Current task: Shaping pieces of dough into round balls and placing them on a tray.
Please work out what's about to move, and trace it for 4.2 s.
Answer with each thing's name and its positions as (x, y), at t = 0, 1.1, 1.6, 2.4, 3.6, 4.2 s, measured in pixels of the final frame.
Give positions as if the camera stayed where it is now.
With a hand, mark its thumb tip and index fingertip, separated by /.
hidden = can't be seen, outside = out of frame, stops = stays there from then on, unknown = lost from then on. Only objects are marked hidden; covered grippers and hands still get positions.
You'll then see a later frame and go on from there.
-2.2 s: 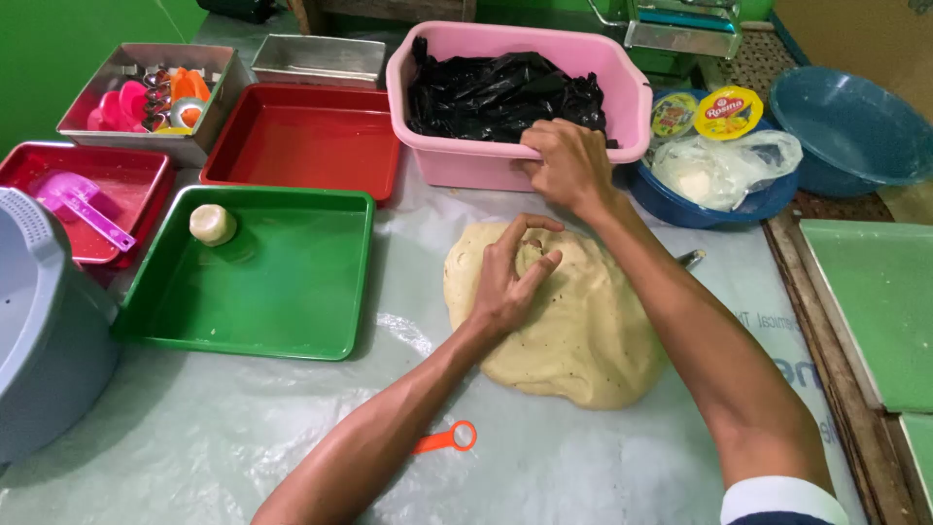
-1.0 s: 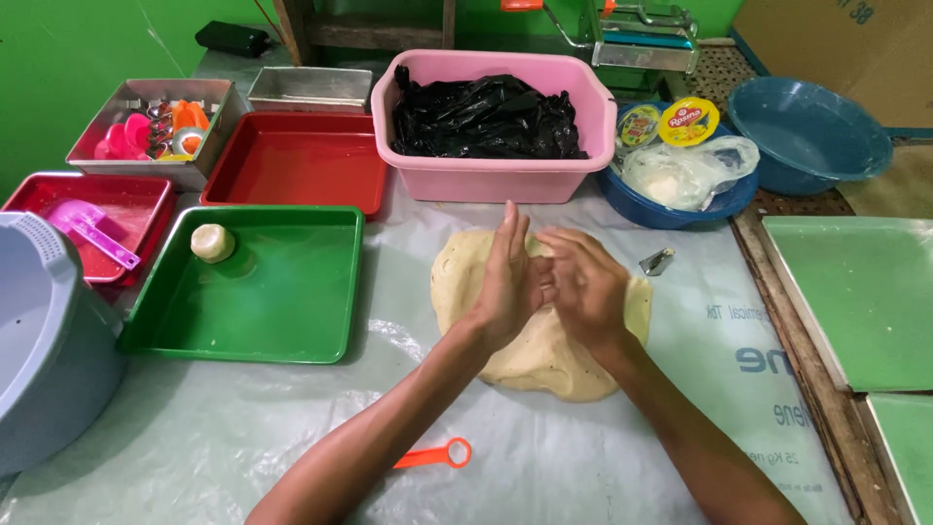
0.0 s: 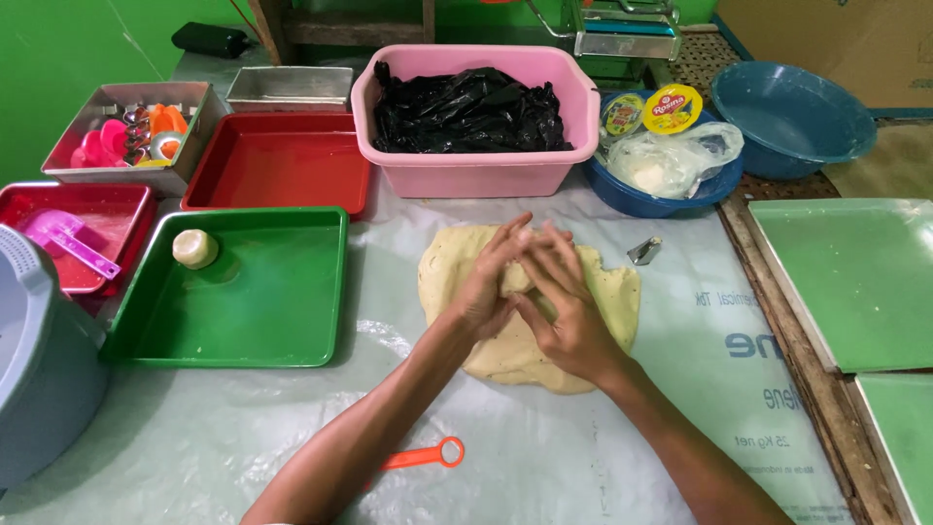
left hand: (525, 230)/(532, 210) (535, 262)/(537, 217) (543, 260)/(541, 220) (538, 257)/(520, 210) (539, 256)/(538, 232) (487, 198)/(530, 214)
right hand: (511, 295)/(512, 242) (619, 275)/(615, 266) (620, 254)/(613, 251) (547, 266)/(550, 244) (579, 250)/(578, 224) (513, 279)/(504, 239)

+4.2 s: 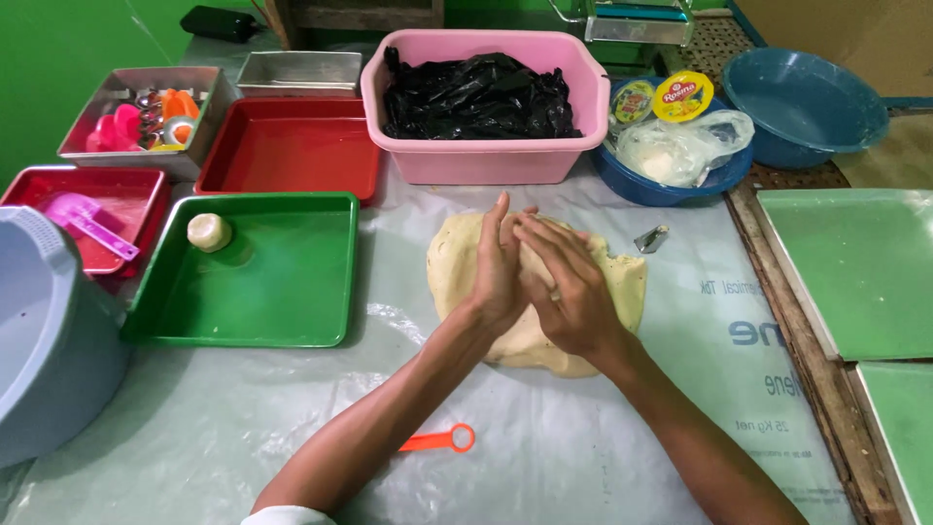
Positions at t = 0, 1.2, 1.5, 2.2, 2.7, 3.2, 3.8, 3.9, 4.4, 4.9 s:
hand-sized dough ball: (534, 271) (514, 293) (518, 298) (516, 301) (510, 295) (512, 300) (499, 299) (503, 295) (511, 308) (508, 300)
small dough scrap: hidden hidden hidden hidden (637, 263) (649, 272) (555, 273) (547, 276) hidden hidden
left hand: (498, 188)/(541, 205) (545, 271)/(537, 247) (553, 277)/(546, 254) (546, 268)/(545, 254) (536, 257)/(538, 249) (533, 255)/(537, 251) (503, 273)/(528, 235) (501, 267)/(522, 238) (518, 263)/(523, 247) (510, 251)/(512, 255)
right hand: (523, 269)/(515, 229) (619, 260)/(622, 248) (625, 284)/(616, 272) (625, 257)/(622, 251) (626, 264)/(626, 250) (646, 280)/(639, 264) (564, 284)/(550, 253) (554, 284)/(548, 253) (520, 307)/(522, 293) (554, 297)/(549, 282)

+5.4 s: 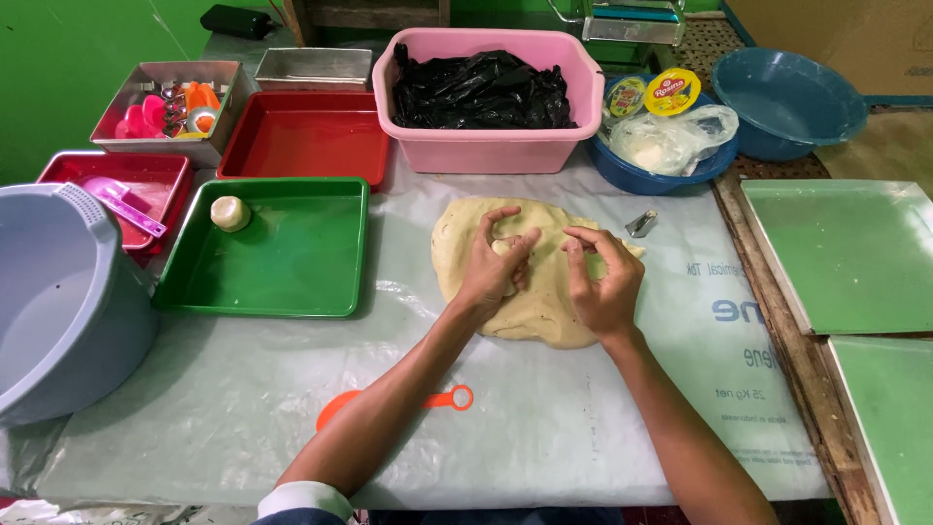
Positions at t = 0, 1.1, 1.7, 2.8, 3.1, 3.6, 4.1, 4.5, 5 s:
hand-sized dough ball: (506, 257) (506, 269) (503, 269) (494, 282) (514, 280) (516, 282) (517, 292) (505, 273) (546, 275)
left hand: (534, 232)/(517, 212) (506, 219)/(515, 224) (501, 210)/(513, 212) (452, 203)/(484, 185) (484, 235)/(498, 193) (487, 238)/(477, 181) (499, 266)/(498, 188) (448, 227)/(450, 181) (479, 230)/(477, 194)
right hand: (571, 241)/(562, 232) (555, 245)/(550, 235) (549, 246)/(544, 234) (464, 293)/(478, 237) (528, 237)/(524, 183) (523, 266)/(528, 194) (530, 237)/(538, 192) (495, 253)/(483, 235) (583, 227)/(539, 273)

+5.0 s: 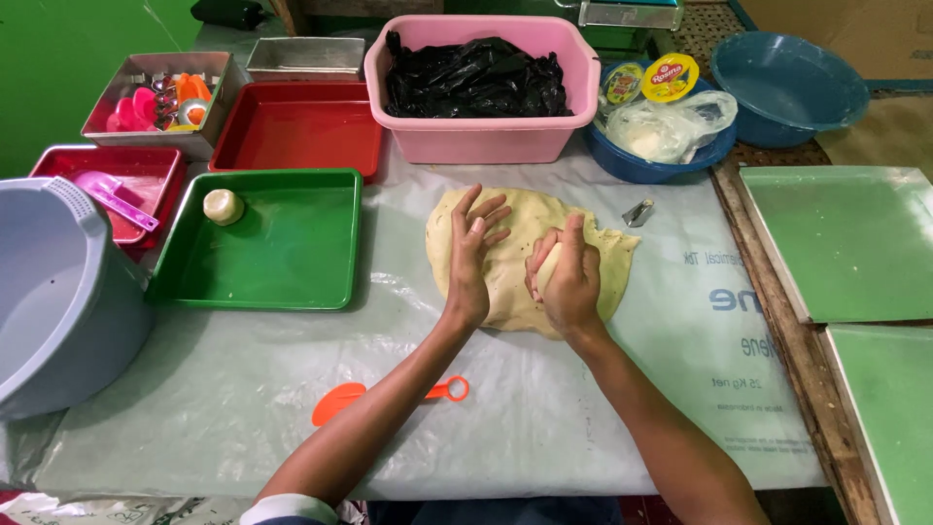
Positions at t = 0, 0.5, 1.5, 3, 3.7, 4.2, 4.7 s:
hand-sized dough ball: (548, 268) (521, 258) (473, 257) (475, 300) (505, 271) (513, 230) (537, 229)
left hand: (478, 222)/(477, 185) (485, 221)/(487, 186) (466, 213)/(494, 207) (418, 204)/(417, 149) (497, 229)/(463, 168) (489, 197)/(483, 144) (537, 237)/(513, 173)
right hand: (586, 219)/(541, 266) (550, 239)/(518, 238) (521, 260)/(530, 212) (489, 312)/(483, 212) (526, 289)/(511, 202) (528, 203)/(517, 163) (570, 183)/(557, 124)

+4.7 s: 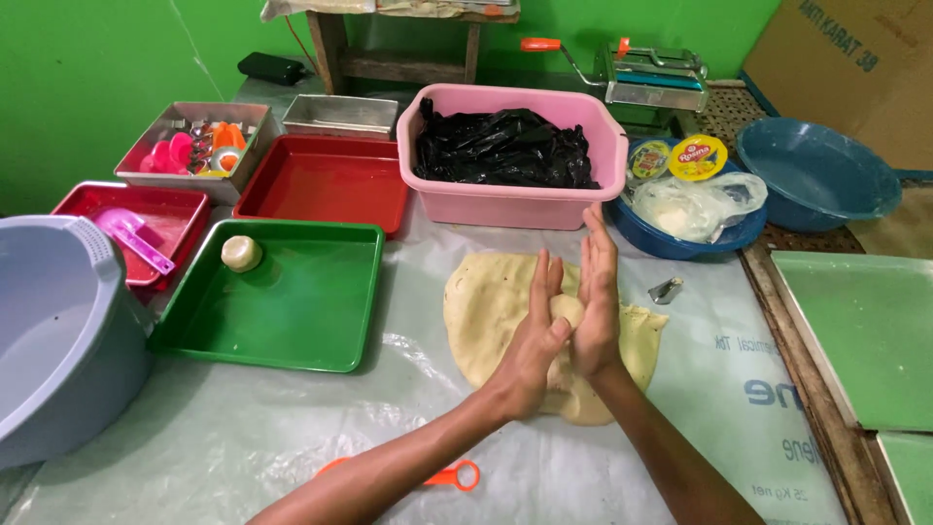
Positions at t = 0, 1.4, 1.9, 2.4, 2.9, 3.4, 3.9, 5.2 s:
hand-sized dough ball: (566, 311) (538, 295) (538, 305) (546, 312) (545, 312) (551, 314) (537, 304) (539, 310)
left hand: (567, 322)/(541, 250) (545, 298)/(496, 251) (535, 293)/(511, 257) (553, 320)/(519, 254) (552, 315)/(527, 255) (547, 305)/(523, 261) (552, 314)/(528, 254) (551, 314)/(529, 253)
right hand: (604, 270)/(588, 207) (519, 317)/(530, 270) (517, 319)/(527, 285) (529, 314)/(534, 295) (527, 321)/(533, 292) (520, 320)/(530, 298) (523, 331)/(527, 291) (520, 334)/(519, 293)

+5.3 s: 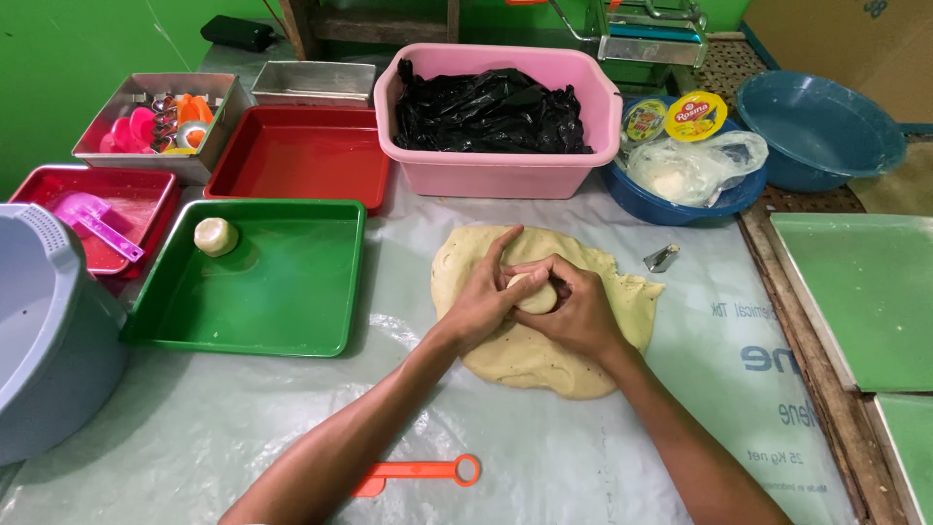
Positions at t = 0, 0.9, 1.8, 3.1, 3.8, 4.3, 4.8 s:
left hand: (535, 278)/(514, 230) (541, 287)/(518, 230) (535, 284)/(514, 232) (512, 268)/(500, 218) (509, 267)/(502, 221) (508, 254)/(506, 220) (516, 258)/(510, 220)
right hand: (505, 309)/(518, 276) (513, 312)/(514, 270) (505, 312)/(513, 263) (526, 275)/(526, 263) (531, 273)/(528, 252) (527, 278)/(528, 266) (557, 252)/(545, 238)

